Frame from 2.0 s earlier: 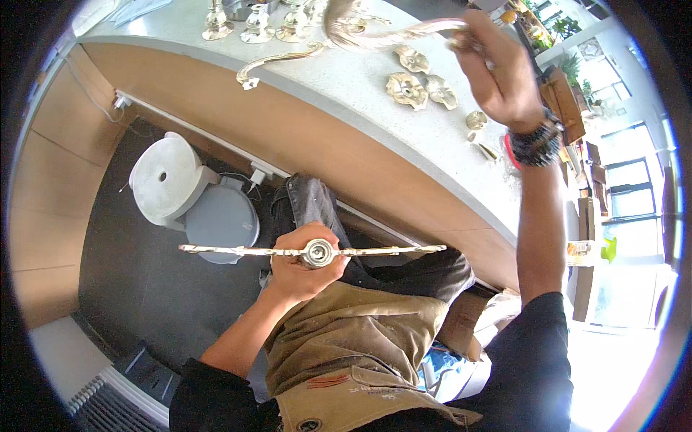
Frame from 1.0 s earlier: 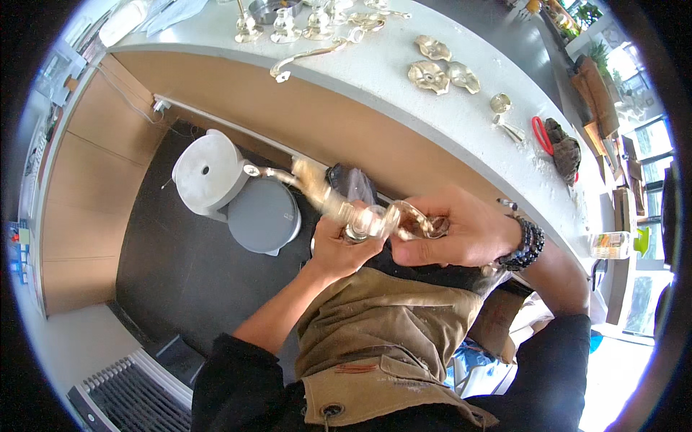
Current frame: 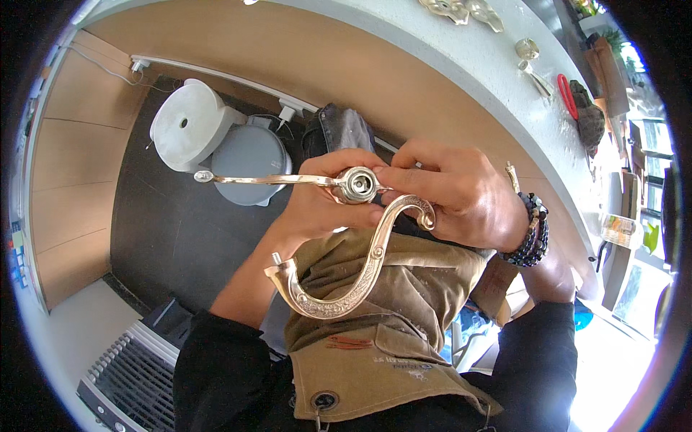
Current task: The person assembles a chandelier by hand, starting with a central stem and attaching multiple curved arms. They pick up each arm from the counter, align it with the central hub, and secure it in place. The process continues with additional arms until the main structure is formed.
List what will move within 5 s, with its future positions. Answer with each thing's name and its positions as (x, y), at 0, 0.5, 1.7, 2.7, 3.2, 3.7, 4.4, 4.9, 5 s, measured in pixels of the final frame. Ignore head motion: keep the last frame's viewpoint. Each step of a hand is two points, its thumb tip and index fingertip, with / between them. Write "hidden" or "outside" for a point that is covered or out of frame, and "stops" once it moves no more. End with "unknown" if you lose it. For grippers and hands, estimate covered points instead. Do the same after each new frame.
curved silver double arm with ring: (416, 205) (431, 191) (402, 178) (360, 176) (359, 176) (352, 178) (355, 177) (351, 184) (352, 182)
left hand: (385, 218)/(383, 167) (380, 209)/(383, 165) (387, 205)/(387, 165) (368, 211)/(377, 159) (361, 210)/(373, 153) (364, 224)/(373, 154) (375, 224)/(378, 163) (346, 219)/(364, 172) (344, 218)/(365, 171)
right hand: (401, 201)/(383, 174) (410, 193)/(397, 165) (408, 222)/(401, 124) (376, 196)/(367, 148) (376, 195)/(367, 149) (363, 207)/(365, 152) (373, 202)/(367, 154) outside outside

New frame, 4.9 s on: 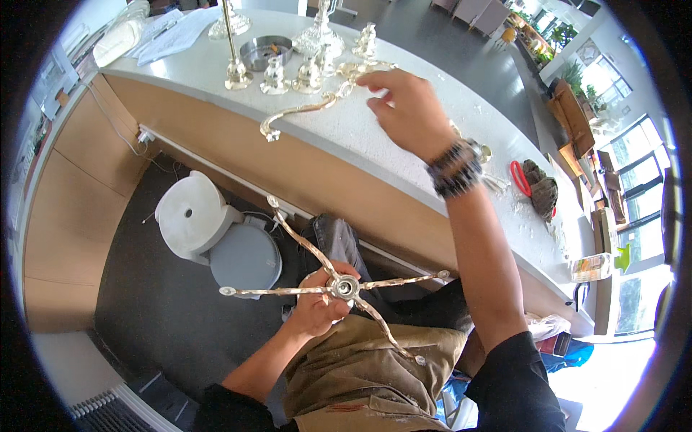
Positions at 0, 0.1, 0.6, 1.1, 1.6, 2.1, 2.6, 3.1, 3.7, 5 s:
curved silver double arm with ring: (346, 89) (346, 89) (363, 78) (457, 114) (408, 280) (357, 283) (349, 286) (349, 284) (354, 277) (350, 284)
left hand: (343, 314)/(354, 276) (342, 313)/(354, 276) (342, 310)/(354, 274) (339, 312)/(352, 274) (358, 321)/(354, 272) (358, 325)/(360, 275) (365, 320)/(358, 272) (367, 311)/(363, 271) (368, 312)/(363, 268) (364, 322)/(358, 269)
right hand: (376, 104)/(362, 87) (359, 95)/(346, 78) (368, 79)/(360, 72) (462, 120)/(444, 93) (424, 272)/(397, 257) (390, 311)/(370, 286) (386, 311)/(364, 294) (380, 293)/(366, 278) (393, 285)/(378, 273) (379, 296)/(360, 279)

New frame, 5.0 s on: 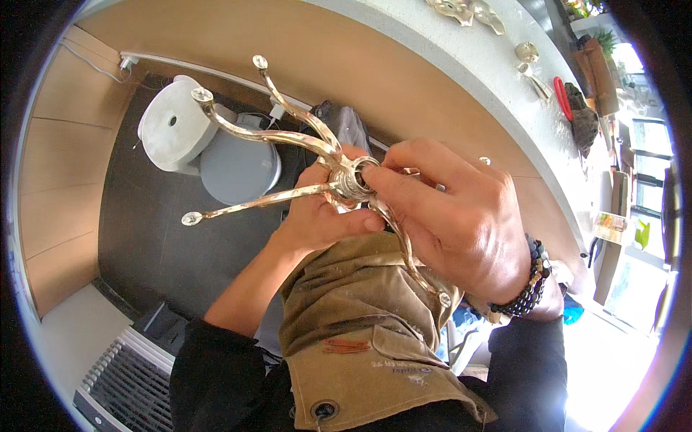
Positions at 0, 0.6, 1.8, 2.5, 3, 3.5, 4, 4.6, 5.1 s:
silver candelabra stem with base: (348, 185) (350, 187) (361, 191) (365, 185) (376, 187) (363, 186) (373, 187) (374, 186) (361, 187)
curved silver double arm with ring: (351, 176) (356, 176) (366, 160) (367, 179) (377, 186) (369, 181) (379, 183) (379, 181) (369, 179)
curved silver double arm with ring: (363, 175) (365, 180) (375, 174) (369, 179) (379, 187) (372, 186) (387, 185) (387, 183) (371, 183)
tapered silver sleeve: (534, 81) (534, 81) (534, 81) (537, 86) (479, 130) (414, 178) (445, 169) (424, 177) (404, 181)
left hand: (379, 233)/(373, 160) (393, 226)/(378, 161) (377, 152)/(386, 137) (363, 204)/(373, 151) (375, 226)/(388, 167) (380, 215)/(385, 156) (386, 215)/(393, 158) (386, 215)/(393, 158) (376, 216)/(388, 155)
right hand: (405, 197)/(380, 168) (385, 195)/(373, 158) (402, 197)/(392, 170) (539, 94)/(539, 77) (506, 145)/(491, 108) (419, 194)/(423, 142) (435, 184)/(422, 119) (427, 202)/(415, 151) (412, 190)/(414, 147)

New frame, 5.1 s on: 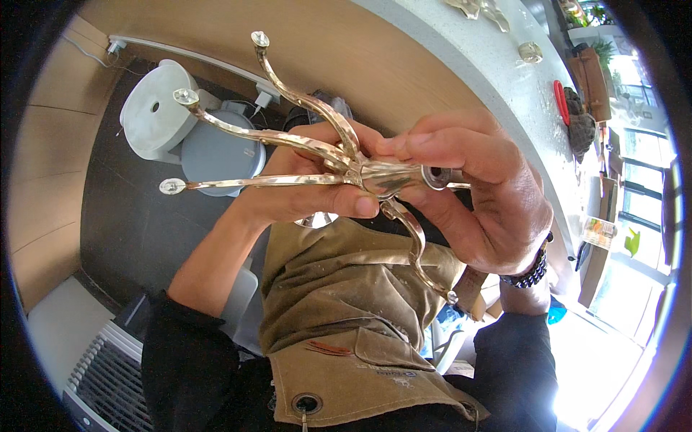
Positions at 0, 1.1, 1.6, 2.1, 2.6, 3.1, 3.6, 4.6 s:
curved silver double arm with ring: (360, 173) (336, 151) (355, 171) (355, 161) (349, 161) (348, 159) (347, 176) (356, 180)
curved silver double arm with ring: (362, 177) (334, 165) (358, 175) (357, 166) (351, 165) (351, 165) (350, 180) (362, 186)
tapered silver sleeve: (402, 177) hidden (391, 168) (376, 169) (366, 166) (364, 166) (381, 171) (380, 183)
small round silver cap: (530, 53) (530, 53) (535, 50) (445, 187) (401, 166) (403, 167) (534, 61) (540, 78)
left hand: (367, 214)/(382, 148) (356, 211)/(366, 150) (355, 209)/(364, 151) (371, 199)/(372, 145) (365, 207)/(373, 141) (366, 209)/(371, 153) (354, 214)/(366, 166) (362, 215)/(372, 180)
right hand: (410, 188)/(419, 140) (407, 196)/(410, 131) (523, 47)/(527, 32) (437, 232)/(442, 134) (399, 206)/(381, 122) (391, 232)/(373, 117) (513, 74)/(524, 44) unknown

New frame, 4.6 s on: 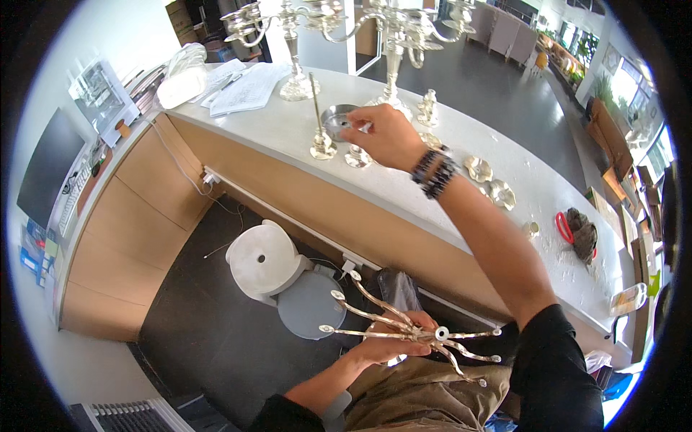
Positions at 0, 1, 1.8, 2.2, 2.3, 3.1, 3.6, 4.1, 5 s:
silver candelabra stem with base: (417, 340) (418, 344) (432, 345) (429, 342) (428, 341) (428, 344) (428, 345) (432, 350) (433, 349)
curved silver double arm with ring: (424, 334) (420, 339) (433, 342) stops
tapered silver sleeve: (436, 336) (425, 342) (441, 343) (448, 338) (450, 337) (451, 324) (450, 326) (445, 325) (438, 325)
silver candle cup with long rod: (322, 144) (584, 298) (591, 320) (587, 325) (576, 321) (512, 332) (501, 331) (489, 351) (514, 363)
left hand: (427, 352)/(433, 333) (424, 360)/(426, 334) (435, 363)/(439, 335) (439, 361)/(443, 329) (441, 359)/(446, 328) (445, 347)/(449, 325) (446, 349)/(450, 327) (441, 351)/(448, 321) (434, 351)/(441, 318)
right hand: (345, 136)/(356, 129) (580, 292)/(570, 290) (570, 358)/(585, 286) (575, 352)/(575, 303) (570, 349)/(563, 308) (522, 341)/(512, 312) (509, 341)/(500, 317) (505, 352)/(501, 329) (496, 388)/(513, 358)

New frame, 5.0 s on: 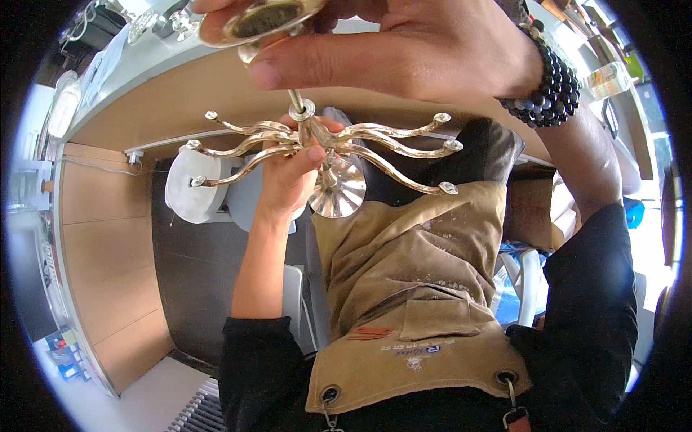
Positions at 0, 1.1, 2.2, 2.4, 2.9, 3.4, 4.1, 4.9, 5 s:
silver candelabra stem with base: (321, 154) (325, 155) (336, 145) (336, 144) (335, 145) (334, 145) (326, 139) stops
curved silver double arm with ring: (315, 138) (319, 127) (331, 117) (332, 117) (332, 118) (330, 117) (317, 112) stops
curved silver double arm with ring: (313, 134) (317, 121) (330, 111) (331, 110) (331, 111) (329, 110) (315, 105) stops
tapered silver sleeve: (307, 121) (305, 91) (325, 85) (326, 84) (325, 84) (325, 85) (307, 77) stops
silver candle cup with long rod: (265, 27) hidden (315, 3) (313, 5) (317, 12) (320, 24) outside outside outside
left hand: (316, 154)/(314, 114) (304, 119)/(320, 101) (330, 116)/(331, 96) (330, 115)/(331, 92) (331, 115)/(333, 90) (330, 115)/(330, 93) (333, 119)/(323, 97) (307, 109)/(320, 80) (308, 110)/(320, 78)
right hand: (262, 91)/(188, 9) (343, 88)/outside (326, 31)/outside (322, 27)/outside (317, 13)/outside outside (458, 190)/(458, 188) (488, 192)/(484, 191) (509, 193)/(501, 188)

